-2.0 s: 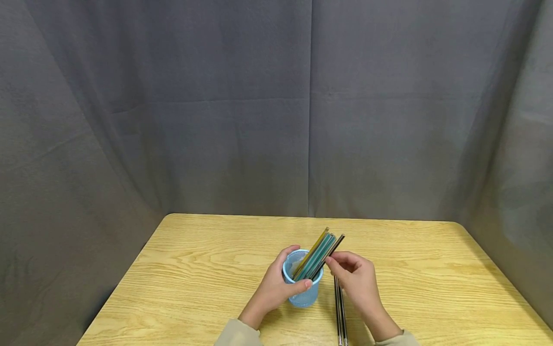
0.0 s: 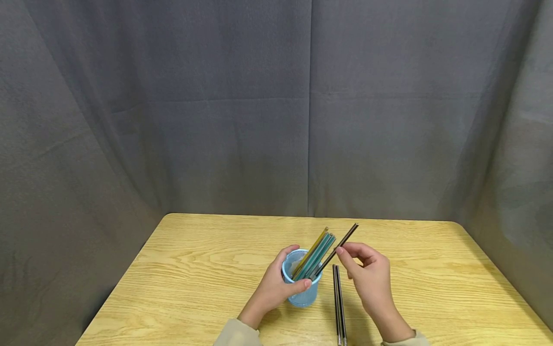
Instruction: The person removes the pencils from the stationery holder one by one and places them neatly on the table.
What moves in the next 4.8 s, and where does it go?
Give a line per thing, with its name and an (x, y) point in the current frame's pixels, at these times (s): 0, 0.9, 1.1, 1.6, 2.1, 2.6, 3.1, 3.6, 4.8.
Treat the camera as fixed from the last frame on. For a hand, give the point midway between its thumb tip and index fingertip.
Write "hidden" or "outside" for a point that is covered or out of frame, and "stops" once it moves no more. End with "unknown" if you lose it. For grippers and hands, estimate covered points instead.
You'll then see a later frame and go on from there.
black pencil: (334, 253) (346, 248) (347, 247) (350, 252) (349, 258) (349, 262) (348, 268) (348, 274) (348, 290)
right hand: (336, 244) (346, 241) (348, 242) (350, 245) (349, 247) (347, 249) (346, 253) (345, 256) (343, 267)

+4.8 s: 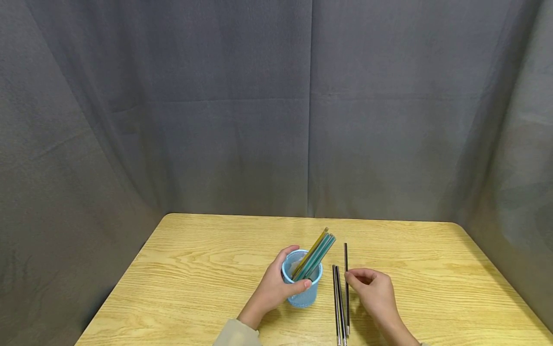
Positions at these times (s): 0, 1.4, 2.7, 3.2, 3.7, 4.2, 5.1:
black pencil: (347, 290) (346, 299) (345, 304) stops
right hand: (343, 268) (342, 276) (340, 284) stops

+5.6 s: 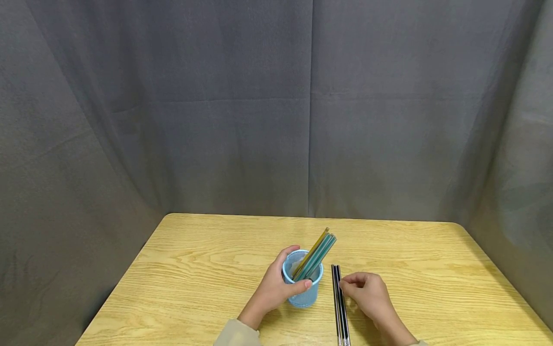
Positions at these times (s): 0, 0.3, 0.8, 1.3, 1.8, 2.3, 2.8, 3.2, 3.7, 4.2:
right hand: (338, 277) (336, 274) (336, 269) (334, 264) (331, 261) (328, 260) (325, 258) (322, 257) stops

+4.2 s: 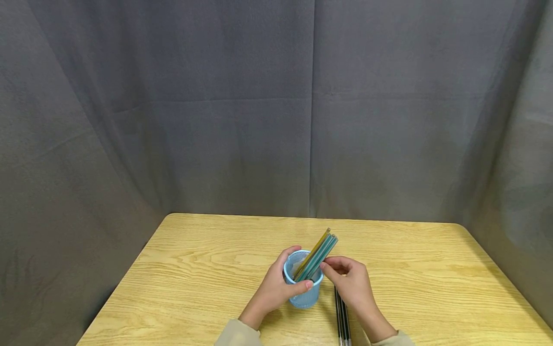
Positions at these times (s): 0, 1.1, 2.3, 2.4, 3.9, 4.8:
teal green pencil: (320, 263) (320, 264) (323, 264) (324, 264) (335, 259) (342, 254)
right hand: (320, 258) (319, 257) (325, 255) (326, 255) (337, 250) (344, 245)

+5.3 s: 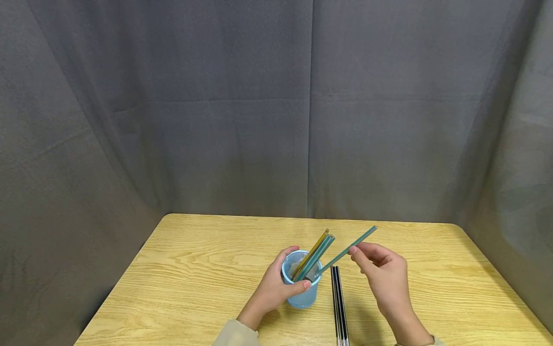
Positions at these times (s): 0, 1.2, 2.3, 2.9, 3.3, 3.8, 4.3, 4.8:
teal green pencil: (347, 251) (353, 254) (353, 265) (353, 269) (351, 273) (350, 276) (349, 280) (349, 284)
right hand: (348, 243) (355, 243) (352, 247) (351, 251) (349, 252) (347, 254) (346, 258) (346, 260)

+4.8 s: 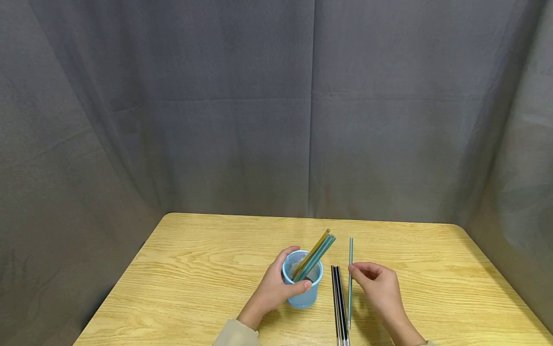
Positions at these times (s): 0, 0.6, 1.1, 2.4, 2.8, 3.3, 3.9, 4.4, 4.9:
teal green pencil: (350, 284) (350, 288) (350, 290) (350, 296) (349, 299) (348, 303) stops
right hand: (346, 260) (346, 263) (346, 265) (344, 273) (344, 276) (343, 279) (343, 283) stops

